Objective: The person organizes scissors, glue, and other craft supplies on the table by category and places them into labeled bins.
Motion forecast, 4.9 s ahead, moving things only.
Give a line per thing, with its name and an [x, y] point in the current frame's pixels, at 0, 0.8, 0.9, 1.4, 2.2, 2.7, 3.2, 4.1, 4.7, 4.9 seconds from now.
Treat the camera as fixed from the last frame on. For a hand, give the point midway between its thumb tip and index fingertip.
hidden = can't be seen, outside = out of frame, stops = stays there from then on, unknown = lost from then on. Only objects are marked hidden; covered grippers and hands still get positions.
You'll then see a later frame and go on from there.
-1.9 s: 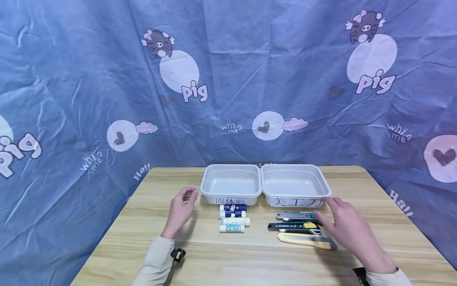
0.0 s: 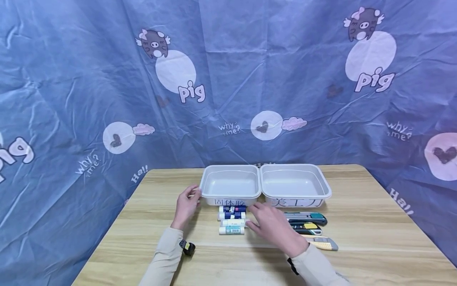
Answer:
right hand: [251, 219] [240, 225] [240, 226] [242, 227] [244, 233] [242, 237] [241, 238] [242, 236] stops

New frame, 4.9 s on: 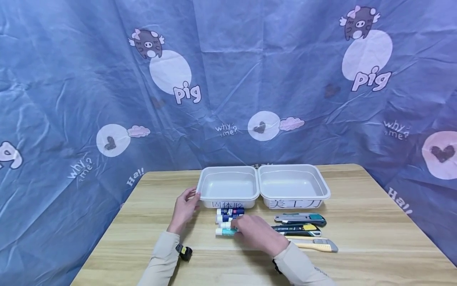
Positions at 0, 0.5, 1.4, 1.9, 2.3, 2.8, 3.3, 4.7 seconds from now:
small teal and white glue stick: [227, 232] [230, 225] [237, 212] [244, 203] [251, 196] [254, 194] stops
right hand: [241, 236] [243, 229] [247, 216] [254, 208] [262, 201] [265, 198] stops

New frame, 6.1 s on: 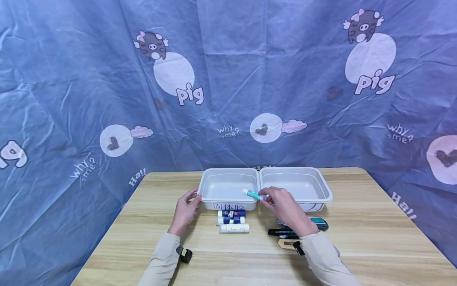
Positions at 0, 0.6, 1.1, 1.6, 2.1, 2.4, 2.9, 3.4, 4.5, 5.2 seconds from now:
small teal and white glue stick: [254, 195] [236, 195] stops
right hand: [264, 201] [263, 200] [261, 201] [257, 210] [250, 222] [249, 228] [249, 233] stops

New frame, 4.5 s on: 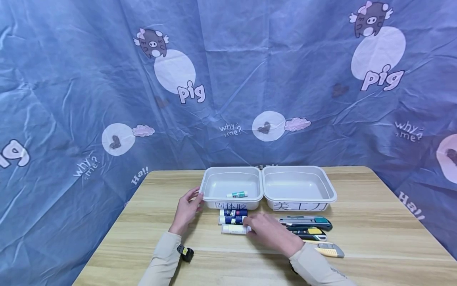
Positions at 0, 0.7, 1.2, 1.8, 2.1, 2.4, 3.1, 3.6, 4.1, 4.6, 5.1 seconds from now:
white glue stick: [236, 229] [238, 228] [238, 229] [236, 227] [236, 225] [236, 217] [234, 206] [237, 196] [241, 191] [246, 189] [248, 189]
right hand: [251, 233] [253, 232] [254, 231] [252, 231] [251, 227] [250, 220] [249, 209] [250, 200] [255, 196] [259, 193] [261, 193]

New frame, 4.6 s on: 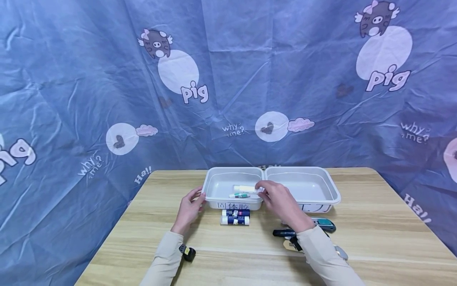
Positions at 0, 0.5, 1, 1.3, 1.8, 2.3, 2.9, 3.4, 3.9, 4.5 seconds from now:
white glue stick: [248, 189] [251, 189] [253, 191] [253, 191] [254, 192] [253, 194] [254, 196] [253, 197] [251, 198] [247, 200]
right hand: [262, 193] [264, 194] [266, 194] [266, 195] [266, 195] [266, 196] [267, 196] [262, 198] [260, 200] [259, 204]

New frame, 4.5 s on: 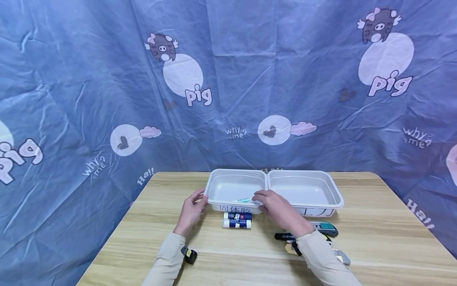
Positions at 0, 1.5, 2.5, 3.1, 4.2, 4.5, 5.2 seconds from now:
white glue stick: [249, 203] [237, 192] stops
right hand: [261, 206] [260, 203] [246, 216] [245, 224] [248, 230] stops

